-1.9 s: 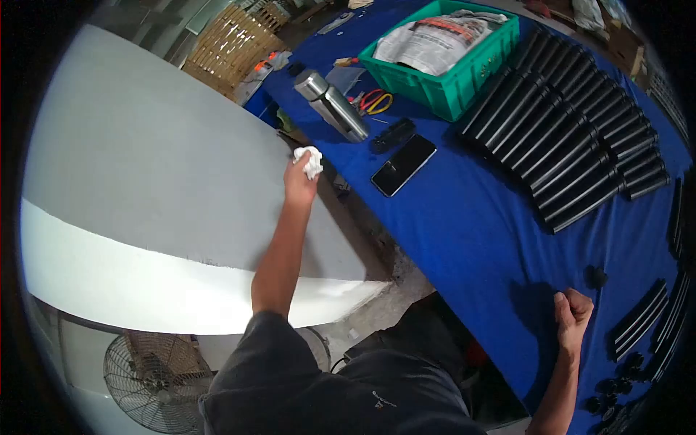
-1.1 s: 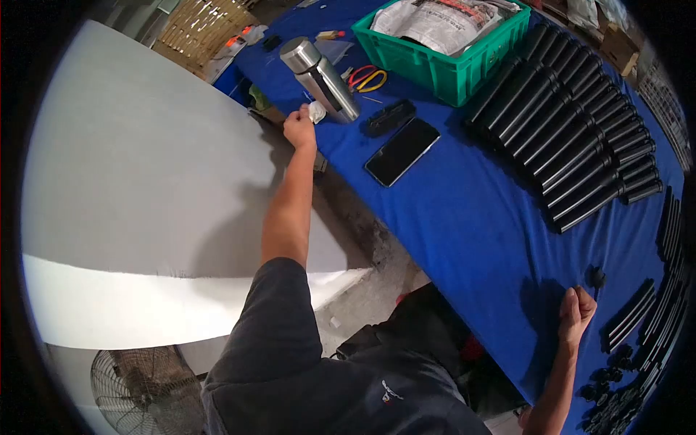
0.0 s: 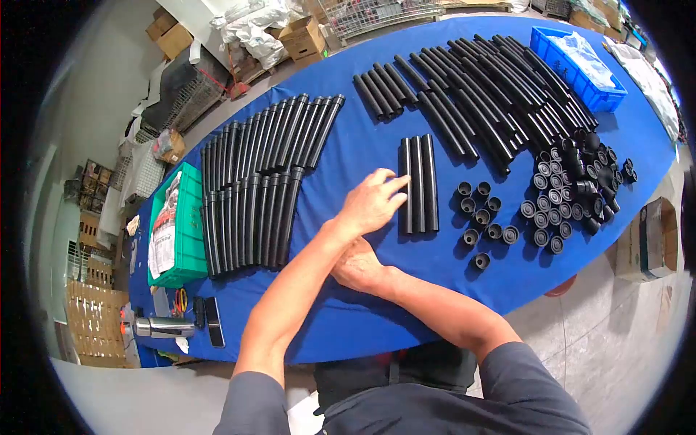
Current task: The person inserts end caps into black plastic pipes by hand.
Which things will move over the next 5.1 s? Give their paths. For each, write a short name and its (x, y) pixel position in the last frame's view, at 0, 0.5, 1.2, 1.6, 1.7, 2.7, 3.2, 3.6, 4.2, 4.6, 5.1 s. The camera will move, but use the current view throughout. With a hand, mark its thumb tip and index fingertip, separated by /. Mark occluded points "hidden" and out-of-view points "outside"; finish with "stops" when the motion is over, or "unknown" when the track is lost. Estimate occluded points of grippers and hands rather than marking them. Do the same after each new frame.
black plastic pipe: (407, 186) (368, 180) (284, 292) (302, 296) (310, 300) (307, 307) (308, 304) (276, 300) (301, 300) (306, 298) (307, 297)
left hand: (401, 194)/(405, 178) (370, 181)/(364, 159) (284, 307)/(273, 288) (296, 309)/(290, 291) (301, 314)/(296, 295) (307, 325)/(297, 312) (311, 324)/(298, 313) (290, 315)/(285, 294) (295, 311)/(281, 296) (294, 316)/(286, 298) (298, 317)/(292, 300)
right hand: (330, 261)/(322, 248) (322, 269)/(312, 256) (328, 256)/(314, 229) (316, 305)/(298, 281) (319, 309)/(298, 287) (322, 307)/(311, 301) (322, 306)/(305, 293) (315, 315)/(298, 288) (314, 299)/(306, 292) (318, 304)/(302, 287) (311, 298)/(298, 280)

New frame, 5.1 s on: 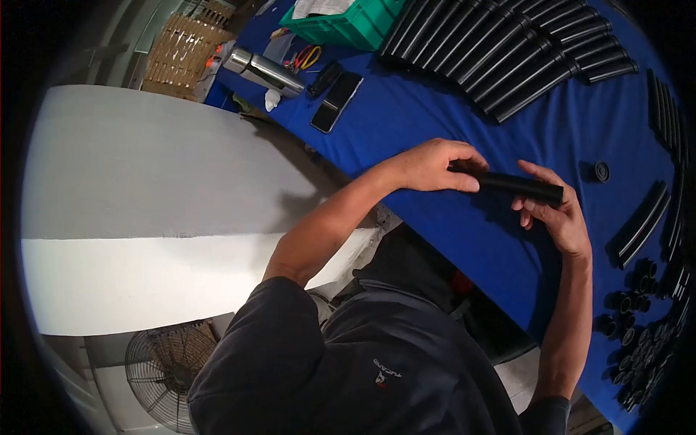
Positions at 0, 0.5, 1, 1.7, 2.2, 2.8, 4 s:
black plastic pipe: (501, 183) (503, 184) (491, 201) (489, 181) (499, 180) (509, 186) (489, 155)
left hand: (475, 193)/(481, 168) (474, 197)/(480, 172) (454, 206)/(470, 183) (484, 206)/(495, 191) (472, 168)/(492, 187) (487, 193)/(482, 162) (492, 160)/(500, 147)
right hand: (525, 200)/(519, 163) (531, 204)/(524, 165) (529, 232)/(515, 193) (528, 223)/(511, 174) (525, 222)/(515, 180) (527, 213)/(520, 170) (565, 190)/(597, 157)

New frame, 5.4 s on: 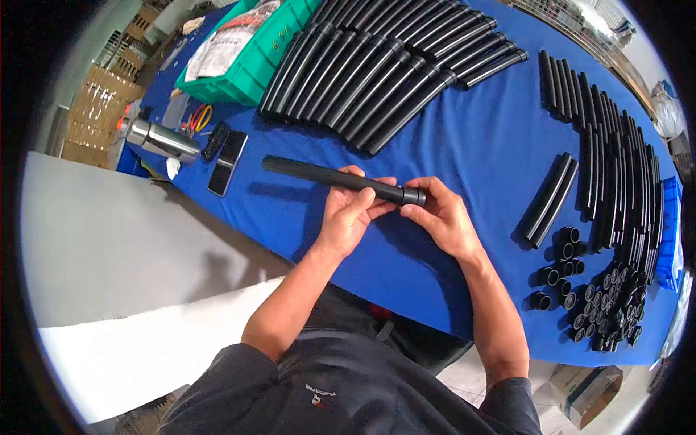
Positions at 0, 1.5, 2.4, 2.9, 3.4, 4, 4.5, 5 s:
black plastic pipe: (339, 179) (359, 191) (364, 192) (364, 193) (364, 191) (358, 190) stops
black round end cap: (414, 197) hidden hidden hidden hidden (418, 215) stops
left hand: (369, 190)/(361, 171) (357, 194)/(359, 177) (346, 193)/(348, 176) (344, 193)/(351, 174) (350, 192)/(354, 174) stops
right hand: (406, 208)/(410, 189) (399, 219)/(405, 198) (399, 225)/(409, 211) (398, 227)/(405, 208) (401, 221)/(404, 199) (399, 223)/(405, 203) (398, 221)/(403, 199) (399, 228)/(402, 208)

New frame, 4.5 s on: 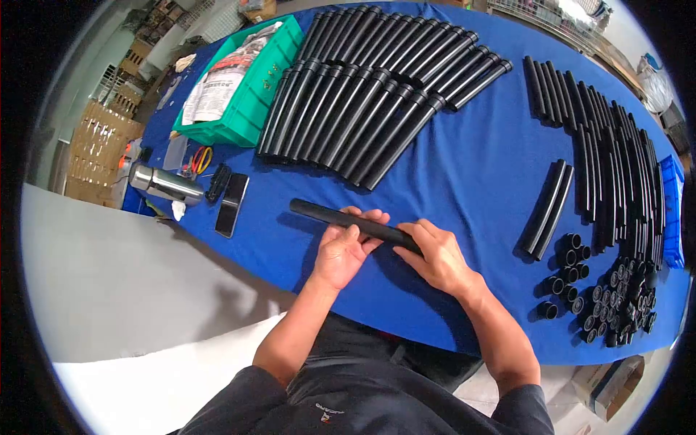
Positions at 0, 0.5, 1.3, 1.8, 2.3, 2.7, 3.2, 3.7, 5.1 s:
left hand: (356, 227)/(357, 211) (353, 228)/(355, 215) (345, 223)/(355, 211) (350, 222)/(355, 210) (342, 224)/(352, 209) (342, 222)/(356, 209) stops

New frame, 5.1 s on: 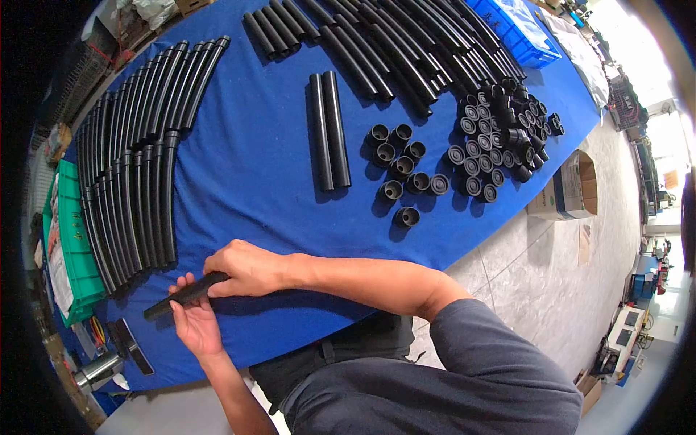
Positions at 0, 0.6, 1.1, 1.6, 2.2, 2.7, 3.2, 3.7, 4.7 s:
black plastic pipe: (188, 293) (190, 293) (188, 294) (199, 288) (206, 280) (104, 232) (108, 229) (128, 222) (128, 222)
black round end cap: hidden hidden hidden (222, 274) (228, 252) (72, 197) (83, 190) hidden hidden
left hand: (170, 305)/(173, 286) (170, 304)/(174, 285) (170, 303)/(174, 285) (172, 305)/(172, 291) (193, 315)/(169, 292) (97, 243)/(86, 237) (100, 225)/(93, 225) (94, 207)/(89, 201) (347, 60)/(341, 74)
right hand: (221, 294)/(216, 278) (224, 296)/(210, 279) (223, 295)/(208, 275) (209, 295)/(207, 282) (217, 279)/(209, 269) (204, 259)/(196, 226) (209, 260)/(199, 236) (208, 260)/(201, 245) (215, 293)/(218, 293)

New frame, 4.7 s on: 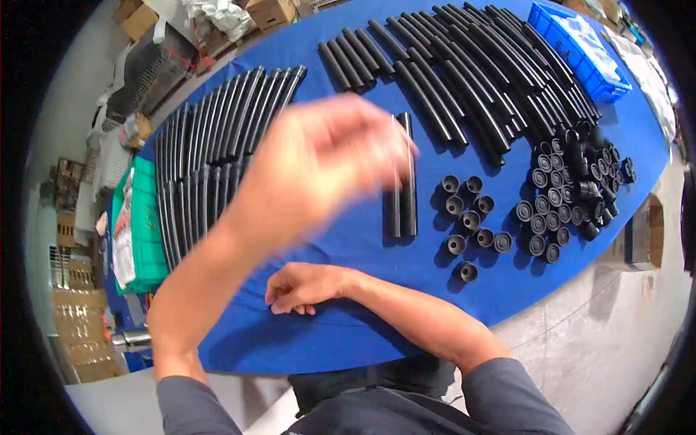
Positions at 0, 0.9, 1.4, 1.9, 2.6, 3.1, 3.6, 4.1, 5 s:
bunch of five black pipes: (349, 60) (352, 56) (350, 58) (350, 58) (347, 60) (345, 60) (342, 62) (341, 64) (337, 78)
left hand: (400, 147)/(399, 153) (390, 65)/(380, 55) (383, 64)/(376, 47) (384, 63)/(377, 49) (380, 65)/(371, 49) (376, 67)/(370, 51) (372, 70)/(367, 53) (370, 73)/(364, 55) (366, 88)/(362, 68)
right hand: (274, 310)/(278, 310) (274, 305)/(274, 302) stops

